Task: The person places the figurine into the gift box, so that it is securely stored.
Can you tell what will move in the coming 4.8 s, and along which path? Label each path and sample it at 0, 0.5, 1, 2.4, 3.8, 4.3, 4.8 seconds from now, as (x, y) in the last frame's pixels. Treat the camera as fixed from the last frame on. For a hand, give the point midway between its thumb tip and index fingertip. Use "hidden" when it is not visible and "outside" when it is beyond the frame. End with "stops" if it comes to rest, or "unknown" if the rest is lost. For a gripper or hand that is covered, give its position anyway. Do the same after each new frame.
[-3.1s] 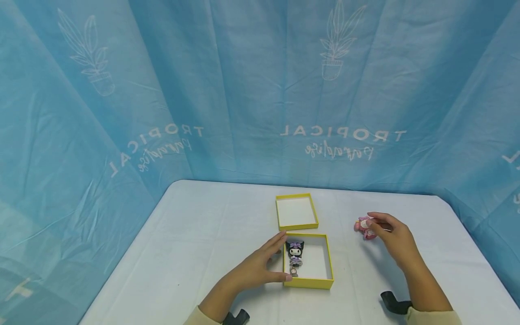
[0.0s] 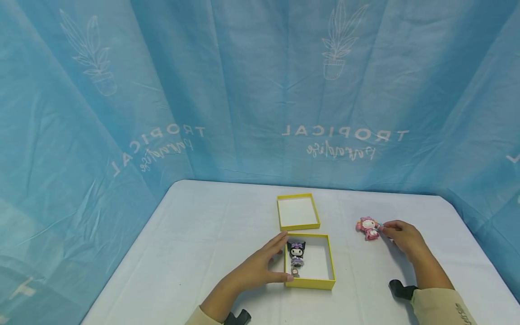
small light blue figurine: (379, 227) (380, 227) (382, 227) (385, 230) (370, 232) (362, 234) (353, 237)
right hand: (373, 226) (373, 226) (375, 225) (376, 226) (363, 227) (356, 229) (346, 230)

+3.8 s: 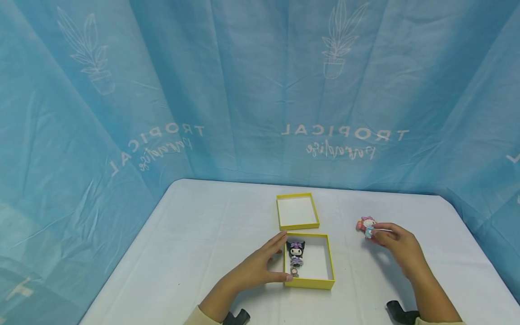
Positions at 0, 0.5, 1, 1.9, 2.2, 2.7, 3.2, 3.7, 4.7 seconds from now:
small light blue figurine: (370, 232) (362, 234) (353, 237) (341, 239) (337, 240) (331, 242) (323, 245) (318, 248) (313, 254)
right hand: (363, 226) (356, 229) (346, 230) (333, 233) (329, 235) (322, 237) (314, 239) (309, 242) (304, 248)

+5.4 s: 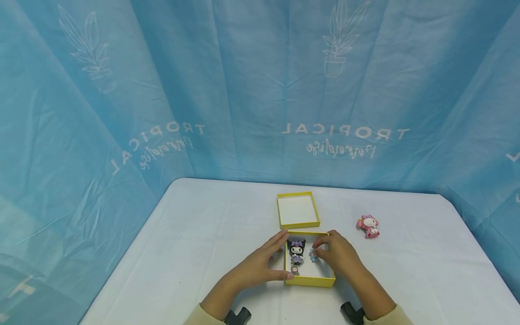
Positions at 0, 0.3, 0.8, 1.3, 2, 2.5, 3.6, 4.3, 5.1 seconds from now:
right hand: (305, 251) (305, 251) (305, 251) (305, 248) (301, 243) (302, 243) (308, 231) (327, 218) (347, 211)

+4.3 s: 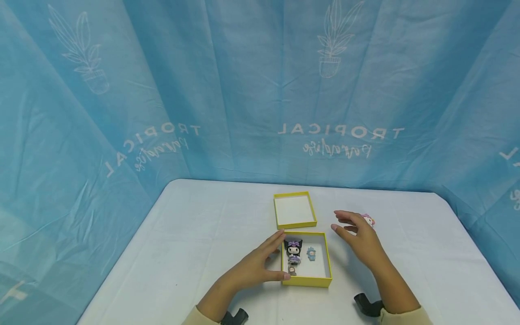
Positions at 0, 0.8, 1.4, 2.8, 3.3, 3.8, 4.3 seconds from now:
pink and white bunny figurine: (368, 221) (368, 221) (368, 221) (363, 224) (360, 225) stops
right hand: (323, 218) (344, 211) (354, 212) (355, 221) (354, 222) (352, 223) (347, 225)

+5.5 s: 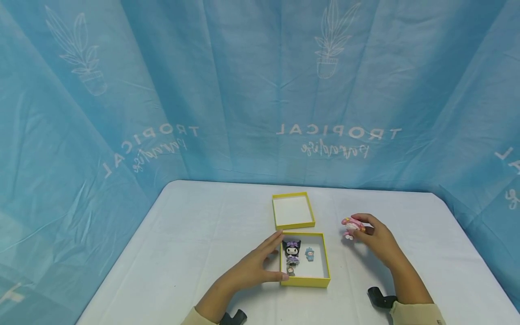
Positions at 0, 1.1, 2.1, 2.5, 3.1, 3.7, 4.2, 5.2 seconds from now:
pink and white bunny figurine: (352, 227) (343, 227) (332, 232) (327, 236) (319, 243) (313, 251) (312, 258) (312, 263)
right hand: (341, 221) (333, 221) (321, 228) (315, 231) (306, 237) (302, 246) (301, 253) (302, 260)

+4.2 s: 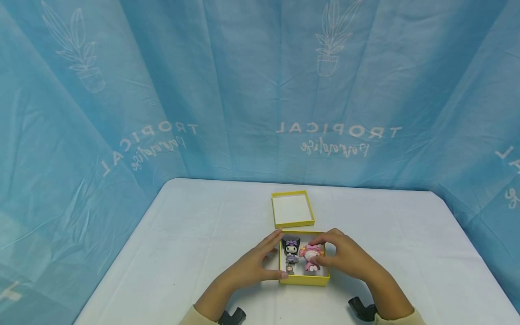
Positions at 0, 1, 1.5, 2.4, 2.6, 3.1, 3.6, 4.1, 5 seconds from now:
right hand: (301, 252) (301, 259) (300, 260) (299, 261) (298, 262) (299, 261) (299, 261) (298, 257) (305, 240)

